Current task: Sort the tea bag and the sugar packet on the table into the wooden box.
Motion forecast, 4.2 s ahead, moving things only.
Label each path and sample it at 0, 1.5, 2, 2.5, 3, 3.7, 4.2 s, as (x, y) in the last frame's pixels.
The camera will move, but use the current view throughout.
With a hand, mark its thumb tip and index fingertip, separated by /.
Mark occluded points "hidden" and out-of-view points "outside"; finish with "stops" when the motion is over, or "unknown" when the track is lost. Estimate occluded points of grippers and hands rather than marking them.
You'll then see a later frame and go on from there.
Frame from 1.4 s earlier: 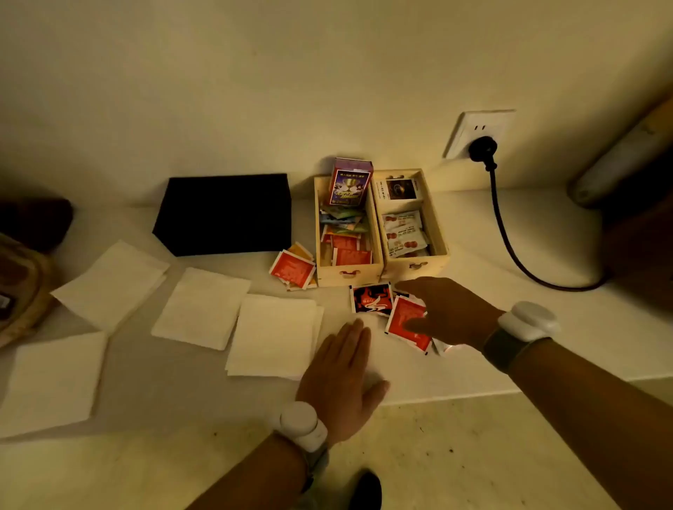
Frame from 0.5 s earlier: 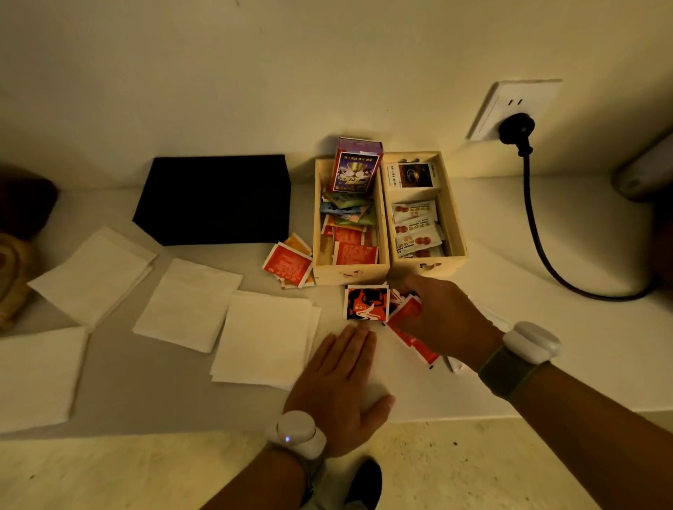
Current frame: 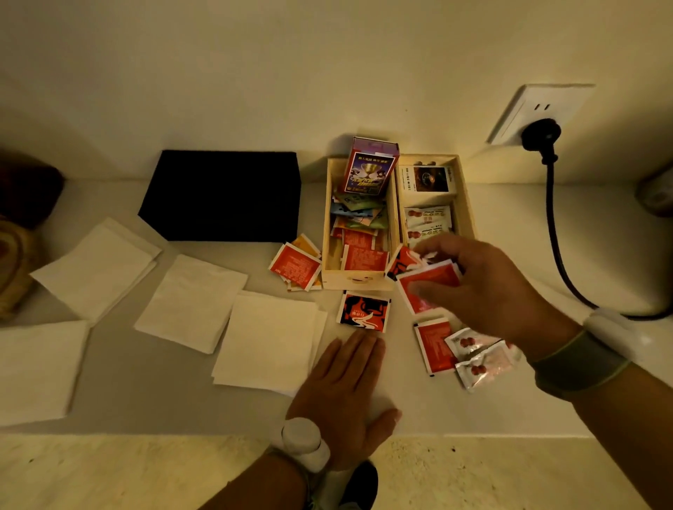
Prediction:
bunch of red tea bags: (427, 284) (359, 258) (359, 258) (359, 258) hidden hidden hidden
red tea bag: (435, 345) (432, 344) (420, 307) (367, 231) (349, 253) stops
right hand: (408, 286)/(409, 253) (431, 368)/(409, 310) (410, 314)/(398, 297) (359, 228)/(346, 202) (377, 246)/(365, 224) (390, 334)/(342, 306) (366, 317)/(352, 299)

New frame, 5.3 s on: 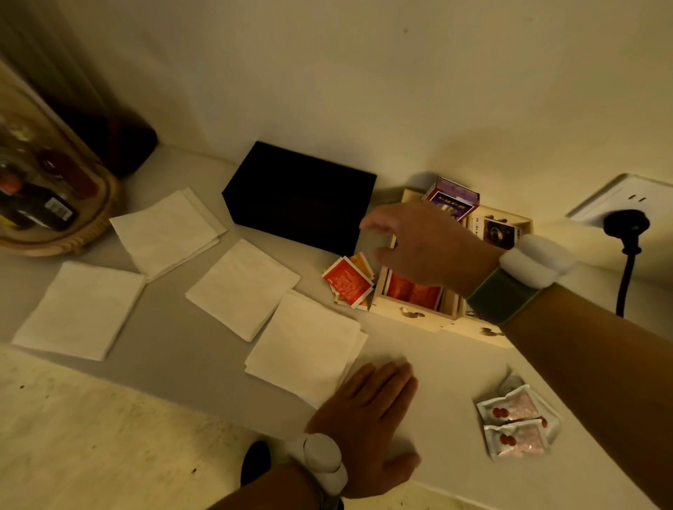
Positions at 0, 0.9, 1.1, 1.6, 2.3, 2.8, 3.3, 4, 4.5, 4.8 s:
bunch of red and yellow tea bags: (349, 281) (343, 292) (343, 295) (345, 298) (427, 238) (431, 286) stops
bunch of white sugar packets: (516, 420) (516, 420) (516, 420) (516, 420) (516, 420) (516, 420) (516, 420) (516, 420) (508, 426) (504, 426)
right hand: (370, 243)/(358, 220) (341, 284)/(315, 260) (339, 291)/(313, 268) (341, 286)/(326, 277) (422, 248)/(409, 224) (436, 271)/(417, 233) (504, 308)/(481, 269) (523, 439)/(510, 366) (499, 443)/(500, 378) (495, 441)/(497, 399)

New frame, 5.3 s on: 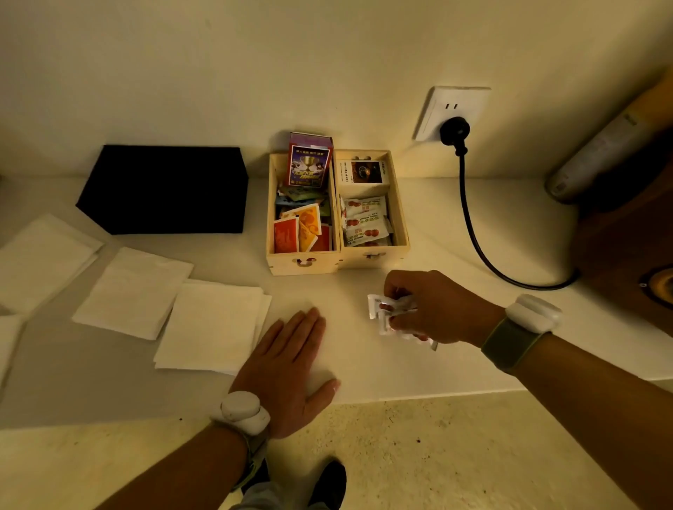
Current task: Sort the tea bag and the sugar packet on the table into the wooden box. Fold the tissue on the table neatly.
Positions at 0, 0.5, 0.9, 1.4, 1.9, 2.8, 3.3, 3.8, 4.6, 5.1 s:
bunch of white sugar packets: (391, 314) (329, 214) (298, 206) stops
white tissue: (211, 326) (211, 326) (211, 326) (211, 326) (211, 326) (211, 326) (211, 326) (211, 326) (212, 330) (195, 282)
white tissue: (134, 292) (134, 292) (134, 292) (134, 292) (134, 292) (134, 292) (134, 292) (144, 299) (122, 312) (103, 298)
left hand: (335, 381)/(321, 321) (336, 379)/(322, 319) (337, 378)/(323, 319) (335, 381)/(322, 322) (333, 376)/(321, 317) (150, 353)/(150, 329) (96, 319)/(104, 290) (133, 282)/(149, 238) (102, 289)/(126, 270) (83, 282)/(102, 277)
right hand: (387, 322)/(385, 304) (307, 210)/(311, 182) (288, 186)/(291, 173) (304, 198)/(310, 172) (319, 248)/(324, 214) (263, 306)/(262, 261) (203, 310)/(208, 268) (223, 316)/(225, 271) (237, 310)/(232, 300) (208, 263)/(210, 252)

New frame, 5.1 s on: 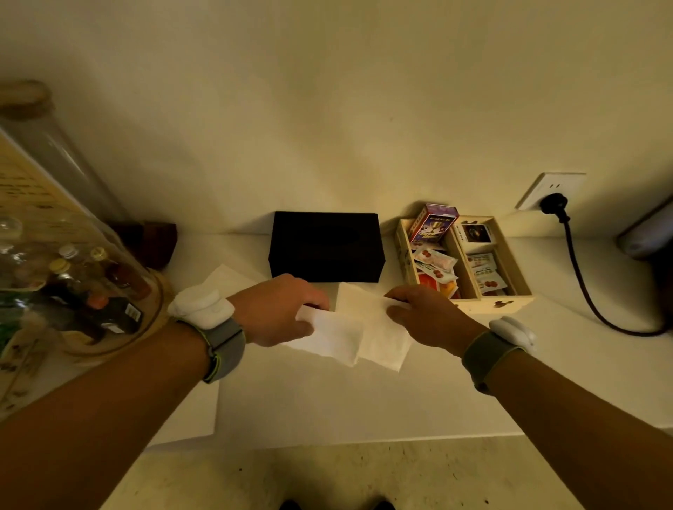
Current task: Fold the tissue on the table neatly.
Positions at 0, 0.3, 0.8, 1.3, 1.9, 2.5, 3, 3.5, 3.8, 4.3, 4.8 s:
white tissue: (376, 323) (375, 308) (369, 297) (366, 332) (361, 368) hidden hidden hidden hidden hidden hidden
white tissue: (328, 334) (351, 317) (361, 319) (362, 327) (362, 363) (354, 369) (354, 369) (354, 369) (354, 369) (354, 369) hidden
white tissue: (222, 283) (222, 283) (222, 283) (222, 283) (222, 283) (222, 283) (222, 283) (233, 305) (233, 306) (257, 293) (353, 350)
left hand: (316, 320)/(325, 317) (351, 307)/(366, 265) (358, 303)/(351, 298) (341, 308)/(341, 295) (348, 347)/(339, 308) (279, 319)/(264, 296) (226, 309)/(207, 282) (223, 313)/(213, 291) (225, 312)/(218, 296) (248, 287)/(243, 274) (331, 347)/(324, 329)
right hand: (387, 308)/(379, 298) (370, 295)/(357, 290) (365, 327)/(356, 305) (384, 302)/(383, 282) (396, 345)/(394, 328) (340, 324)/(345, 310) (261, 306)/(267, 279) (246, 302)/(261, 284) (250, 299)/(252, 296) (289, 287)/(291, 267) (375, 337)/(378, 312)

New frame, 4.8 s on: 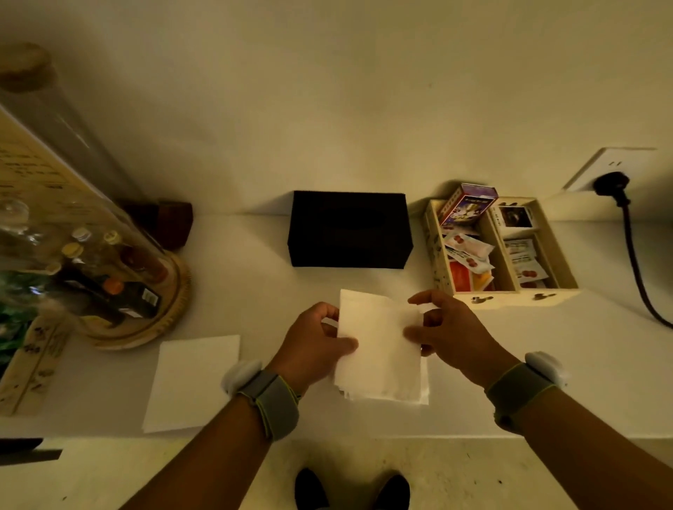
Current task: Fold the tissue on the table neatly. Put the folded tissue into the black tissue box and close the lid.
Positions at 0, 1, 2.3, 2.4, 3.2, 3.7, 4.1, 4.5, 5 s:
white tissue: (192, 382) (192, 382) (203, 377) (222, 363) (381, 356) stops
black tissue box: (349, 229) (349, 229) (349, 229) (349, 229) (349, 229) (349, 229) (349, 229) (351, 228) (354, 250)
left hand: (355, 340)/(348, 320) (292, 356)/(274, 336) (199, 377)/(194, 362) (211, 364)/(206, 354) (355, 331)/(347, 316) (342, 322)/(326, 297) (297, 260)/(284, 236) (298, 264)/(296, 238) (291, 291)/(294, 251)
right hand: (403, 330)/(406, 303) (363, 322)/(365, 297) (218, 358)/(213, 343) (240, 343)/(240, 328) (401, 356)/(413, 342) (404, 348)/(422, 320) (391, 271)/(415, 238) (394, 272)/(404, 238) (403, 288)/(411, 248)

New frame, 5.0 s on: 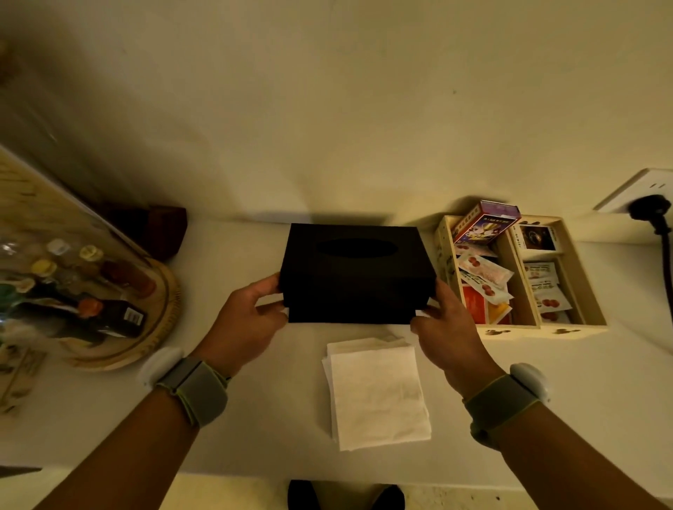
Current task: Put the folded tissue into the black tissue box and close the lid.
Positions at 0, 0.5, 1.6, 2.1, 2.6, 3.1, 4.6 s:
white tissue: (377, 394) (377, 394) (377, 394) (380, 400) (367, 362) (371, 360) (348, 281)
black tissue box: (357, 271) (359, 255) (360, 253) (360, 253) (360, 253) (360, 253) (358, 246)
left hand: (286, 314)/(291, 270) (297, 252)/(306, 212) (335, 365)/(308, 334) (365, 403)/(326, 339) (359, 376)/(354, 345) (351, 369)/(357, 344) (293, 207)/(308, 214)
right hand: (409, 316)/(421, 271) (418, 256)/(424, 214) (408, 355)/(428, 313) (382, 392)/(388, 369) (375, 373)/(381, 328) (383, 371)/(382, 342) (426, 228)/(423, 220)

